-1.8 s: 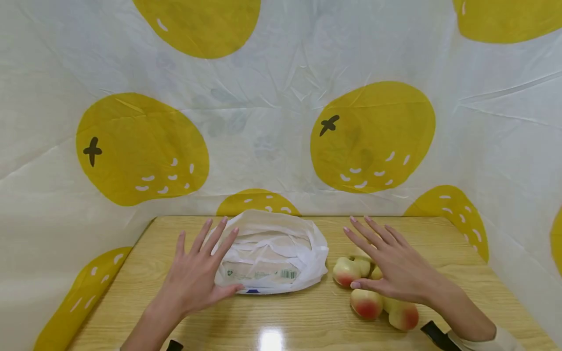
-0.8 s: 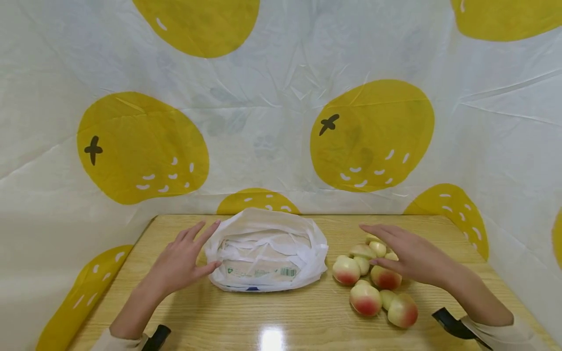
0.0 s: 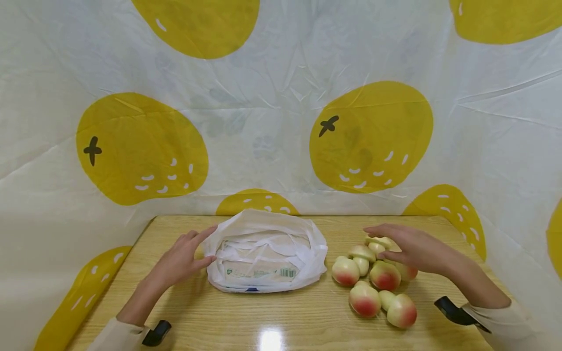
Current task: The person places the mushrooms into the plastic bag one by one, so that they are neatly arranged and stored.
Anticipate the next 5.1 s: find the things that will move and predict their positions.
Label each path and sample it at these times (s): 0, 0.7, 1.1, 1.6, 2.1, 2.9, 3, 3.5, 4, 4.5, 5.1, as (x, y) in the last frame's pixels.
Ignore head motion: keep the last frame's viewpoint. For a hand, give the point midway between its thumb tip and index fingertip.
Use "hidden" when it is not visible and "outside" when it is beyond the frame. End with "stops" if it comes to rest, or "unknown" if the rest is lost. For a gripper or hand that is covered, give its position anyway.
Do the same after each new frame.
cream toy mushroom with red-tinted cap: (345, 270) (345, 270) (345, 270) (342, 270) (339, 270) (338, 273) (338, 273) (339, 278) (339, 275) (339, 268) (339, 259)
right hand: (379, 246) (364, 255) (358, 263) (349, 267) (346, 270) (343, 278) (345, 279) (346, 279) (344, 278) (345, 268) (345, 258)

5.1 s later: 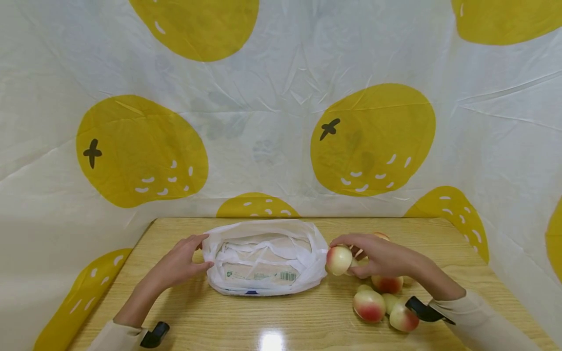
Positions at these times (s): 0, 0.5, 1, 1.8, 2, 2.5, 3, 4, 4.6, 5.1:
cream toy mushroom with red-tinted cap: (341, 261) (339, 256) (333, 247) (327, 233) (325, 231) (317, 227) (305, 228) (279, 227) (268, 229) (257, 236)
right hand: (346, 261) (342, 255) (337, 246) (332, 232) (329, 231) (320, 226) (307, 227) (281, 225) (268, 228) (258, 234)

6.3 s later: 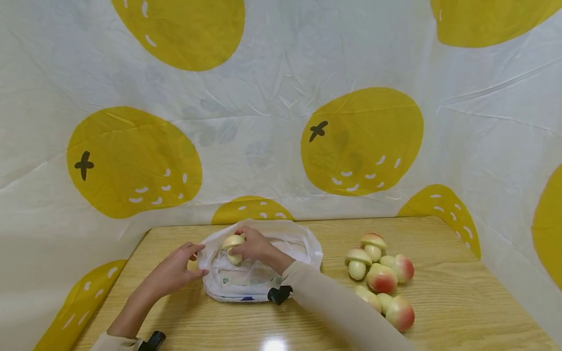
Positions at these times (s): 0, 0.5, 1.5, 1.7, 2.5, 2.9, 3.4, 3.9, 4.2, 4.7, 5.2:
right hand: (236, 247) (239, 249) (245, 245) (248, 245) (276, 244) (296, 244) (320, 237) (347, 235) (358, 232) (371, 233) (380, 236)

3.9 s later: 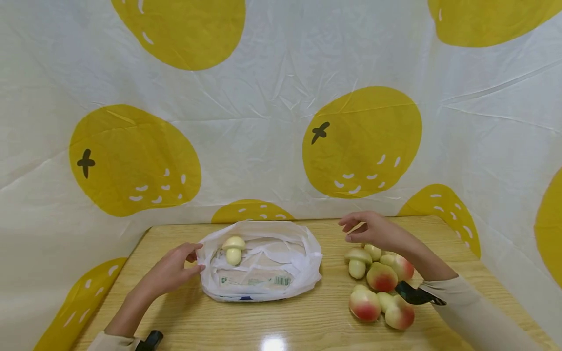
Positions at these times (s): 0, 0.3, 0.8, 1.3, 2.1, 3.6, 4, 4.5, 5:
cream toy mushroom with red-tinted cap: (373, 249) (373, 249) (373, 249) (373, 249) (373, 249) (372, 243) (372, 243) (373, 239) (371, 236)
right hand: (347, 233) (358, 231) (371, 232) (380, 234) (383, 241) (375, 239) (376, 240) (376, 237) (373, 234)

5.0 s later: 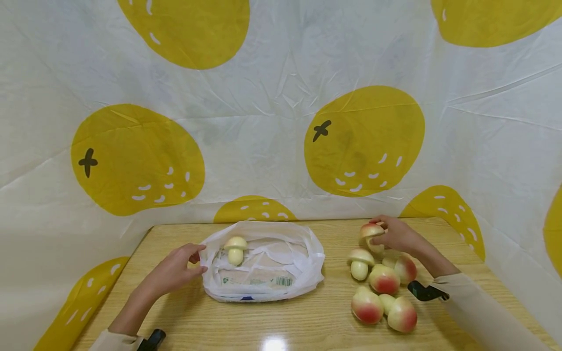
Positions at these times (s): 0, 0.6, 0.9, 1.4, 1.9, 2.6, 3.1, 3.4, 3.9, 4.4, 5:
cream toy mushroom with red-tinted cap: (373, 236) (366, 233) (359, 231) (349, 229) (339, 226) (320, 225) (305, 228) (296, 230) (283, 234) (272, 238) (265, 243)
right hand: (376, 234) (368, 229) (362, 228) (351, 226) (341, 225) (323, 223) (308, 225) (298, 228) (286, 231) (274, 236) (267, 241)

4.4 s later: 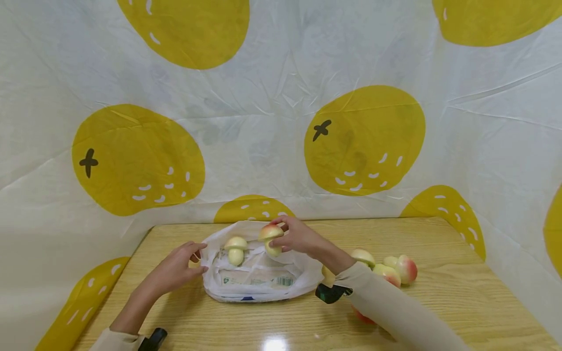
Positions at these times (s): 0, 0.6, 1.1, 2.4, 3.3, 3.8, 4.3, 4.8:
cream toy mushroom with red-tinted cap: (272, 238) (265, 243) (261, 248) stops
right hand: (274, 236) (267, 241) (263, 247) (264, 248) (270, 247) (284, 242) (306, 239) (327, 240)

